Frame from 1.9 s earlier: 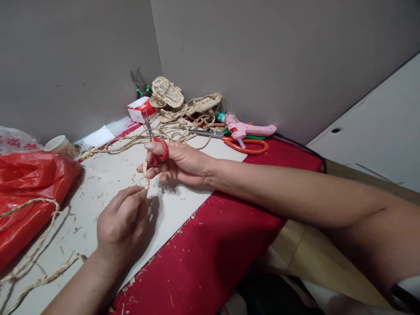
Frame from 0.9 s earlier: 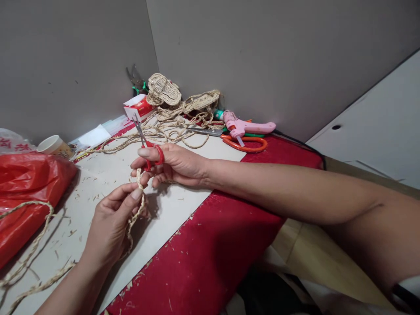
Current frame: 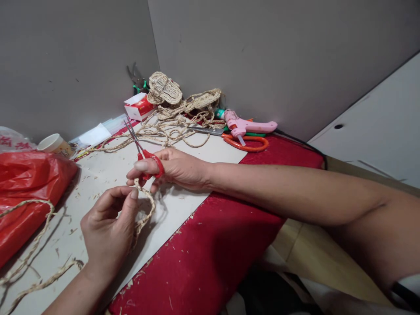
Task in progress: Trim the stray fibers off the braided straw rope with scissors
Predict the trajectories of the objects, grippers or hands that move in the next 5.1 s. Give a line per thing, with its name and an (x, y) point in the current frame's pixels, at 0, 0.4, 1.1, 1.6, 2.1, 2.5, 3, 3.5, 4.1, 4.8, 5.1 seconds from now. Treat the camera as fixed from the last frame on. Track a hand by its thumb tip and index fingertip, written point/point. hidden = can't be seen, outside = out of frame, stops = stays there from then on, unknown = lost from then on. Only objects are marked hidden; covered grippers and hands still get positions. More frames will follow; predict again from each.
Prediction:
small red-handled scissors: (142, 153) (144, 149) (142, 148) (142, 148) (141, 170) (145, 173) (145, 172) (146, 173) (146, 170) (148, 170) (149, 172)
braided straw rope: (143, 191) (143, 187) (137, 187) (132, 187) (126, 184) stops
left hand: (136, 192)/(132, 193) (143, 188)/(141, 189) (142, 190)/(138, 190) (138, 187)/(137, 190) (133, 187)/(129, 180) (133, 188)/(127, 181) (134, 186)/(125, 182) (135, 187)/(126, 180) (133, 186)/(124, 179) (135, 186)/(129, 181) (137, 187)/(132, 182)
right hand: (133, 166)/(131, 182) (131, 162)/(132, 178) (131, 165)/(139, 176) (131, 170)/(143, 177) (150, 181)/(157, 177) (157, 177)/(160, 166) (155, 176)/(162, 168) (158, 178)/(164, 172) (158, 175)/(165, 170) stops

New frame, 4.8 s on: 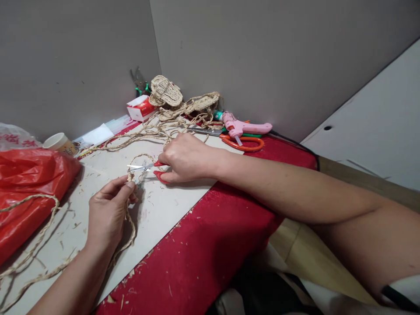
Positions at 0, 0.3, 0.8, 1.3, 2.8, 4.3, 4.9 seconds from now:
small red-handled scissors: (150, 167) (151, 169) (153, 168) (154, 170) (153, 179) (148, 178) (149, 177)
right hand: (162, 174)/(169, 165) (161, 173)/(168, 167) (162, 170)/(170, 169) (164, 178)/(173, 170) (162, 191)/(177, 186) (160, 180)/(167, 177) (159, 181)/(165, 173)

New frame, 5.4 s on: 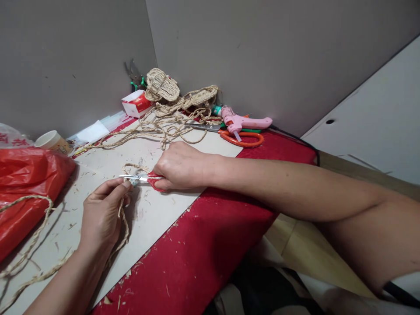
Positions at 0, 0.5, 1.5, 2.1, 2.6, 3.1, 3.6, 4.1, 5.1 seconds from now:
small red-handled scissors: (144, 178) (144, 170) (140, 158) (144, 142) (145, 141) (141, 174) stops
braided straw rope: (125, 184) (126, 180) (130, 179) (146, 179) (146, 179) (123, 180) stops
left hand: (134, 184)/(126, 182) (133, 183)/(127, 180) (137, 183)/(130, 179) (146, 187)/(148, 186) (146, 190)/(144, 183) (130, 183)/(125, 179) (125, 181)/(121, 177) stops
right hand: (156, 181)/(162, 177) (154, 177)/(164, 173) (139, 176)/(163, 177) (129, 165)/(154, 165) (131, 160)/(146, 164) (153, 181)/(164, 173) (153, 180)/(163, 172) (153, 176)/(160, 174) (154, 179)/(165, 173)

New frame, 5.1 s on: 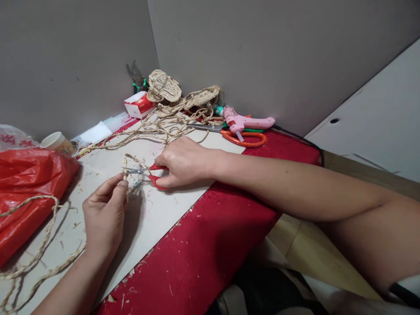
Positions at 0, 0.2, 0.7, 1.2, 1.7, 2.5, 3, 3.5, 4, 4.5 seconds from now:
small red-handled scissors: (146, 172) (147, 173) (149, 174) (151, 173) (151, 164) (148, 171) (149, 167) (149, 171) (148, 172) (151, 168)
left hand: (127, 180)/(125, 176) (130, 181)/(126, 178) (131, 181)/(127, 180) (131, 181)/(128, 180) (121, 181)/(124, 177) (127, 180)/(122, 168) (132, 180)/(125, 174) stops
right hand: (156, 179)/(167, 173) (157, 180)/(166, 173) (160, 179)/(167, 172) (163, 176)/(168, 171) (161, 169)/(169, 169) (161, 175)/(169, 166) (161, 172)/(170, 171) (162, 179)/(171, 170) (163, 175)/(168, 171) (163, 175)/(172, 169)

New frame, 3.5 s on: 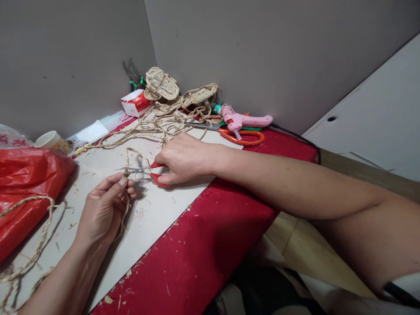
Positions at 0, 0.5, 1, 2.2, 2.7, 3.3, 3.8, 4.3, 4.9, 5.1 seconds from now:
left hand: (129, 181)/(125, 176) (131, 182)/(124, 178) (129, 181)/(124, 175) (129, 189)/(121, 179) (128, 179)/(127, 178) (132, 181)/(128, 180) (129, 180)/(126, 181) (128, 183)/(128, 185) (124, 178)/(121, 178) (125, 178)/(122, 178)
right hand: (159, 179)/(168, 170) (160, 175)/(166, 171) (160, 175)/(169, 168) (162, 175)/(168, 170) (161, 175)/(168, 172) (157, 181)/(163, 172) (158, 172)/(168, 165) (160, 170)/(166, 166) (155, 182)/(164, 173) (155, 179)/(163, 174)

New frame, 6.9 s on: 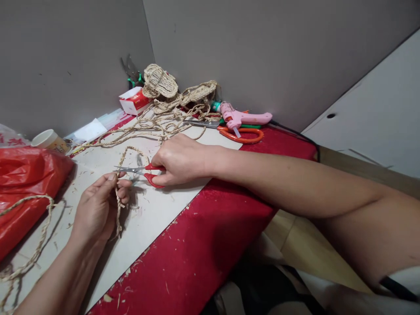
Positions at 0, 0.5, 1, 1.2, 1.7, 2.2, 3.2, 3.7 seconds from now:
small red-handled scissors: (142, 171) (145, 170) (144, 167) (146, 171) (144, 166) (145, 159) (138, 140) (144, 164)
braided straw rope: (117, 177) (122, 176) (123, 176) (123, 176) (123, 175) (121, 177) (130, 177) (119, 173)
left hand: (124, 175)/(121, 178) (130, 181)/(125, 176) (130, 180)/(125, 176) (131, 180)/(126, 176) (129, 181)/(125, 177) (125, 179)/(130, 171) (135, 183)/(138, 179) (124, 178)/(121, 178)
right hand: (153, 178)/(164, 172) (156, 178)/(163, 169) (155, 176)/(164, 167) (158, 177)/(165, 167) (155, 168)/(161, 167) (154, 166)/(165, 164) (139, 159)/(145, 156) (157, 171)/(160, 163)

